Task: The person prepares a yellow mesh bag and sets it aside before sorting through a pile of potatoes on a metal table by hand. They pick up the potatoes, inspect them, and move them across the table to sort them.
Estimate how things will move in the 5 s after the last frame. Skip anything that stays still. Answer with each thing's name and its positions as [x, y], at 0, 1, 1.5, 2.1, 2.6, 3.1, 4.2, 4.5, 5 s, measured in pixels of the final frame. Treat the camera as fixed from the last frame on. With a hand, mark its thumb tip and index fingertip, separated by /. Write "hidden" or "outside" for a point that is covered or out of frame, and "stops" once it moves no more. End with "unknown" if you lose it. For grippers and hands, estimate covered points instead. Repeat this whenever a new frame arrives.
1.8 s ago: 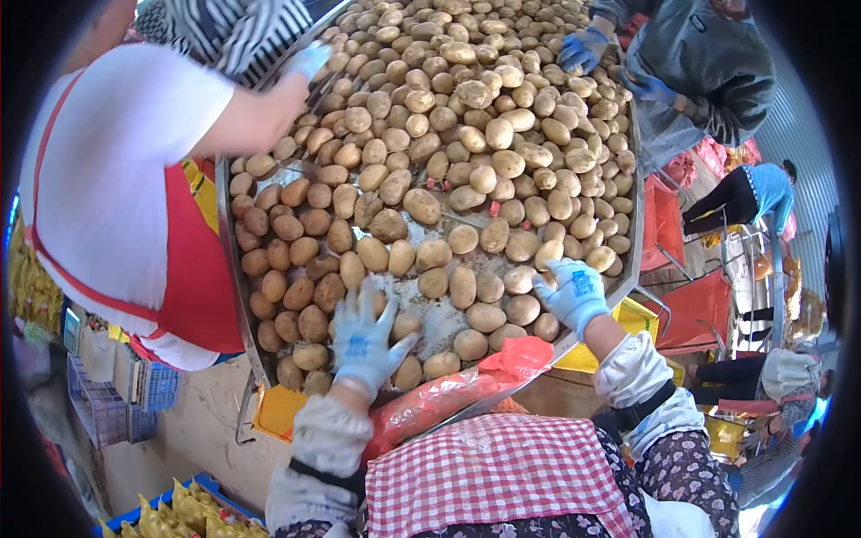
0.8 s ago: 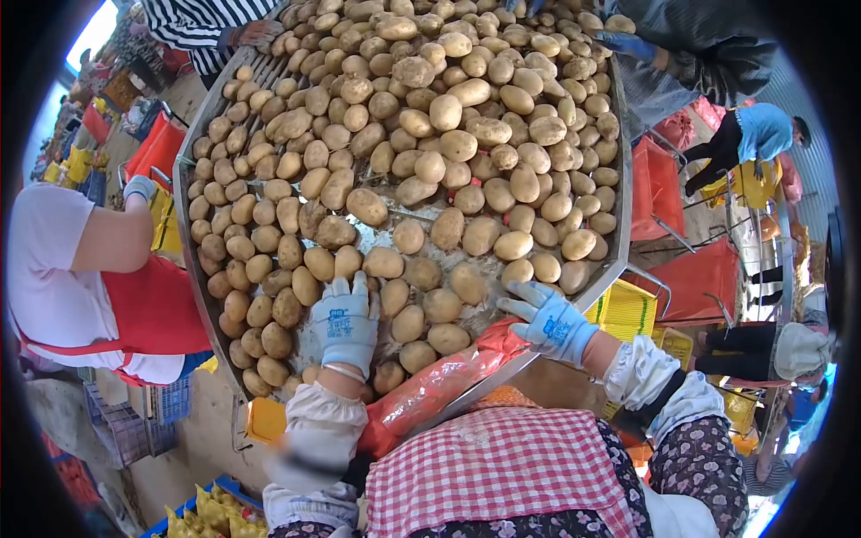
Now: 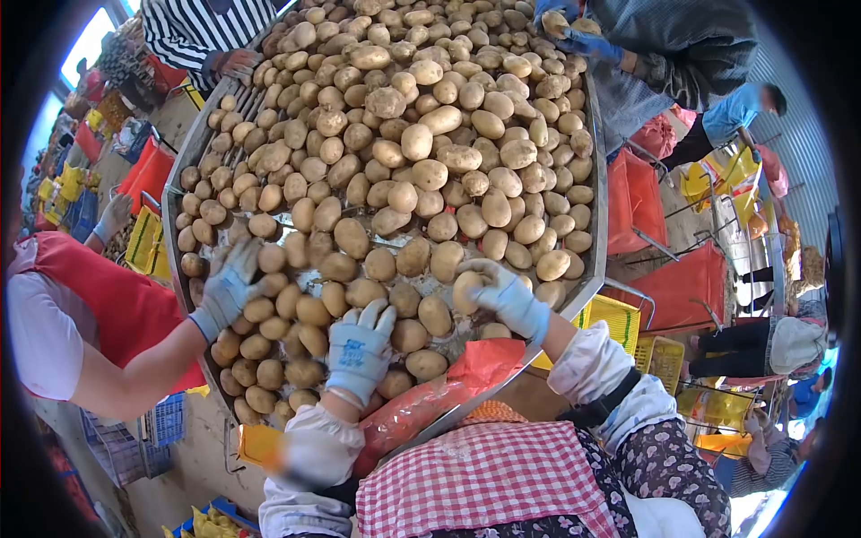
red plastic-wrapped roll: [430, 401] [430, 401] [430, 401] [430, 401] [430, 401] [430, 401] [430, 401] [397, 422] [418, 390]
pair of potatoes: hidden hidden [499, 283] [625, 295] hidden hidden hidden hidden hidden
left hand: [391, 337]/[394, 310] [319, 367]/[293, 341] [376, 360]/[361, 328] [408, 324]/[395, 283] [384, 342]/[359, 303] [326, 389]/[290, 358] [304, 426]/[267, 400] [313, 461]/[294, 454] [367, 435]/[346, 439]
right hand: [471, 293]/[459, 271] [470, 314]/[480, 274] [496, 277]/[465, 266] [635, 264]/[611, 270] [585, 220]/[588, 195] [428, 342]/[401, 301] [360, 415]/[327, 388] [407, 420]/[384, 395] [457, 370]/[462, 355]

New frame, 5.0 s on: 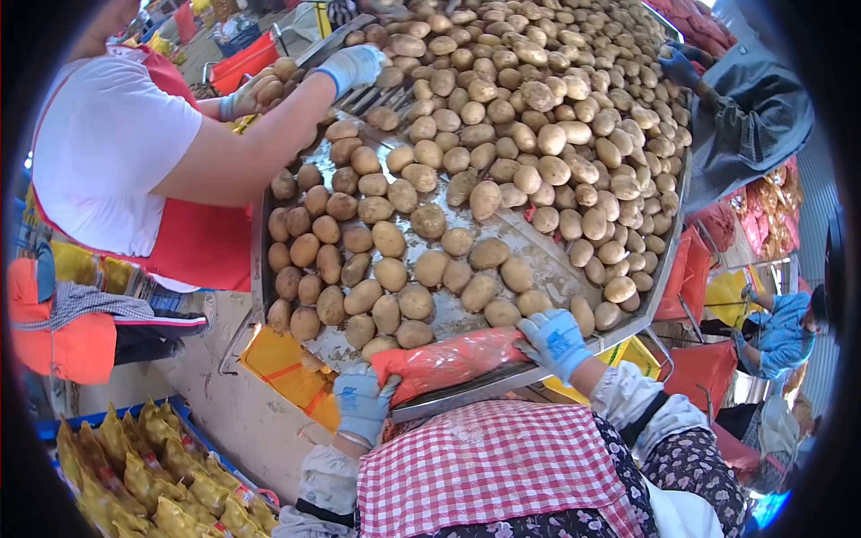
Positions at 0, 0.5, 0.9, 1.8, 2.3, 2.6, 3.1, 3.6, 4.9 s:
left hand: [401, 381]/[374, 379] [380, 401]/[359, 385] [452, 283]/[448, 239] [444, 222]/[430, 180] [382, 279]/[378, 270] [408, 159]/[403, 140] [461, 141]/[441, 137] [482, 186]/[476, 156] [388, 244]/[380, 206]
right hand: [515, 348]/[524, 335] [533, 364]/[527, 343] [501, 292]/[511, 263] [494, 201]/[504, 177] [445, 208]/[459, 190] [463, 224]/[461, 212] [508, 202]/[490, 207] [513, 187]/[486, 186] [521, 203]/[482, 210]

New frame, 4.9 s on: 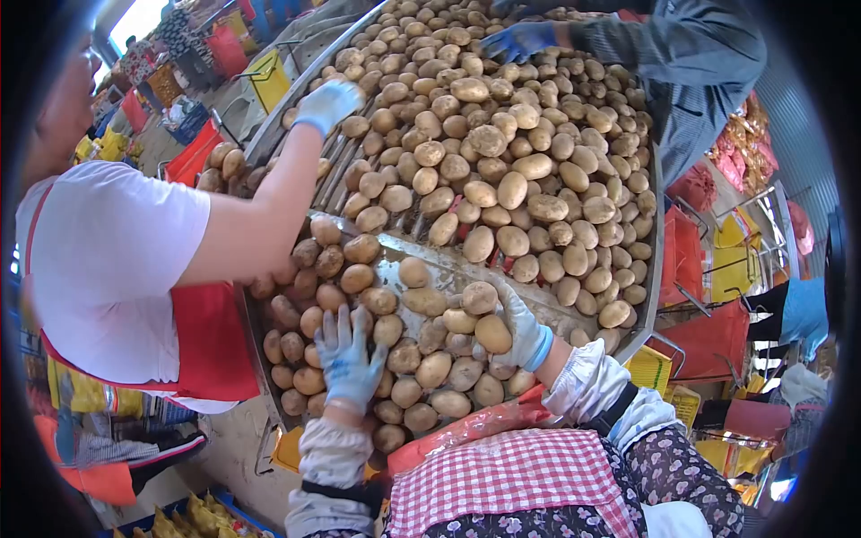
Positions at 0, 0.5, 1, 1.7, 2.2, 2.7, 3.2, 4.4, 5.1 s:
handful of potatoes: [487, 317] [505, 337] [631, 351] hidden hidden hidden hidden hidden hidden
pair of potatoes: hidden hidden hidden hidden hidden hidden hidden [481, 275] [456, 283]
left hand: [378, 342]/[359, 308] [438, 383]/[420, 341] [446, 383]/[434, 343] [492, 385]/[483, 342] [422, 369]/[394, 335] [416, 338]/[375, 292] [356, 329]/[314, 304] [438, 251]/[482, 242] [405, 266]/[456, 246]
right hand: [494, 277]/[458, 294] [509, 335]/[491, 304] [655, 329]/[629, 326] [694, 249]/[694, 230] [540, 301]/[552, 250] [523, 341]/[522, 309] [482, 254]/[491, 235] [499, 247]/[488, 221] [555, 197]/[517, 205]

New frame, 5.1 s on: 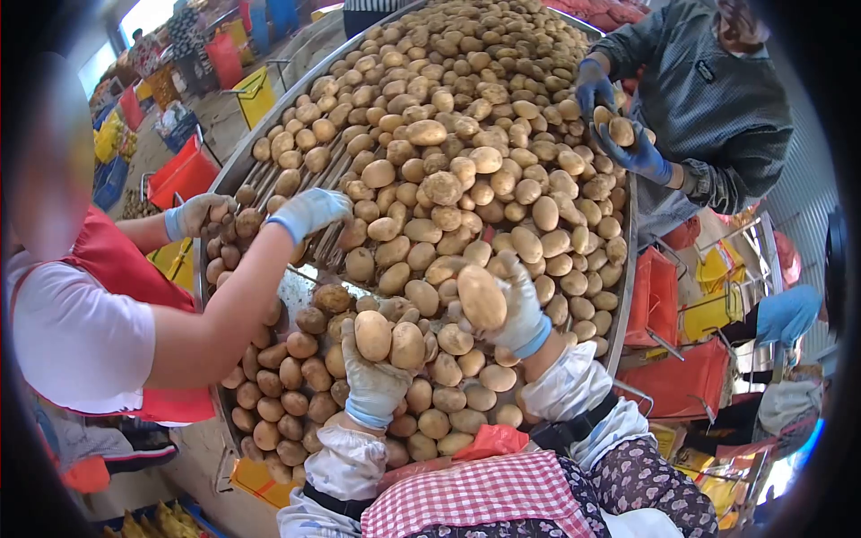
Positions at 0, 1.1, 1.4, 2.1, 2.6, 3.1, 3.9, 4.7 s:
pair of potatoes: [390, 340] [611, 433] hidden hidden hidden hidden hidden hidden
large round potato: hidden [550, 393] [550, 393] [554, 395] [530, 407] [626, 414] [560, 424] [481, 410]
left hand: [339, 321]/[394, 303] [421, 382]/[416, 337] [429, 326]/[413, 283] [509, 427]/[503, 374] [547, 437]/[549, 386] [395, 393]/[369, 347] [516, 435]/[517, 416] [444, 411]/[447, 414]
right hand: [501, 256]/[457, 264] [625, 417]/[616, 414] [569, 378]/[587, 351] [598, 419]/[586, 351] [581, 397]/[558, 390] [681, 414]/[669, 383] [605, 441]/[621, 388] [484, 432]/[481, 398]

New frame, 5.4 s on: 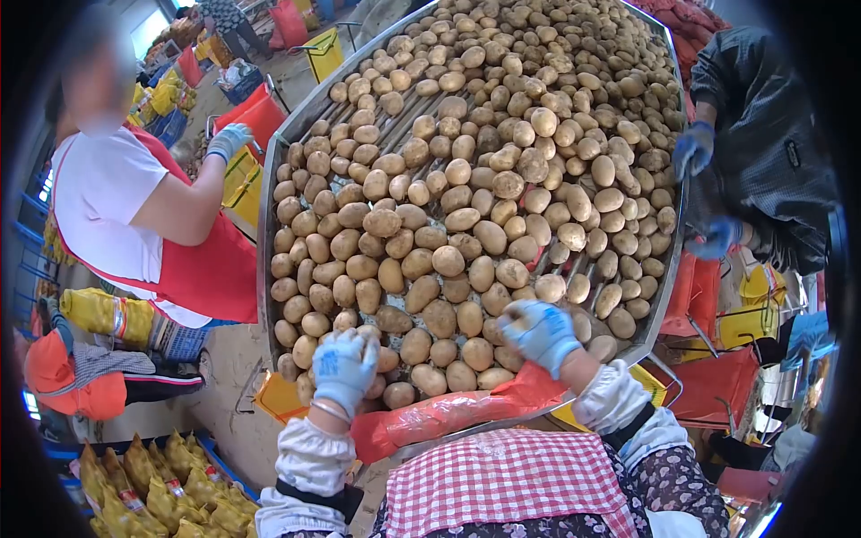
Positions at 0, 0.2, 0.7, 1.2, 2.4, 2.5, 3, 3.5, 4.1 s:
large round potato: [500, 331] [471, 345] hidden hidden hidden hidden hidden hidden hidden
left hand: [379, 351]/[369, 324] [402, 329]/[378, 290] [387, 376]/[356, 339] [376, 376]/[335, 334] [338, 370]/[321, 353] [337, 370]/[320, 352] [356, 369]/[334, 345] [374, 369]/[349, 335] [399, 377]/[375, 339]
right hand: [499, 322]/[506, 315] [456, 320]/[462, 304] [428, 384]/[419, 346] [393, 386]/[378, 352] [424, 380]/[405, 328] [416, 396]/[403, 351] [395, 362]/[374, 327] [405, 383]/[370, 352] [451, 352]/[421, 317]

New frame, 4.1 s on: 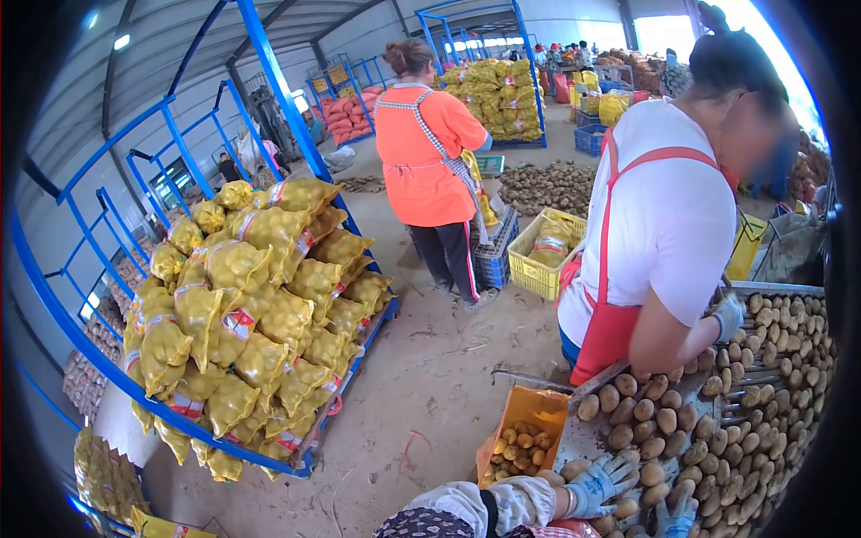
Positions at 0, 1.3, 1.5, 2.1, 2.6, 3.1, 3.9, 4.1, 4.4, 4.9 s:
left hand: [614, 509]/[635, 477] [621, 500]/[644, 471] [609, 512]/[638, 486] [607, 515]/[639, 491] [609, 514]/[639, 490] [608, 513]/[639, 491] [611, 513]/[641, 491] [611, 512]/[641, 490] [605, 512]/[637, 489] [612, 482]/[632, 467]
right hand: [638, 531]/[660, 497] [628, 531]/[654, 496] [628, 531]/[655, 497] [629, 532]/[655, 498] [629, 533]/[654, 499] [628, 531]/[655, 498] [628, 531]/[655, 498] [628, 531]/[655, 497] [625, 528]/[653, 498] [615, 518]/[641, 485]

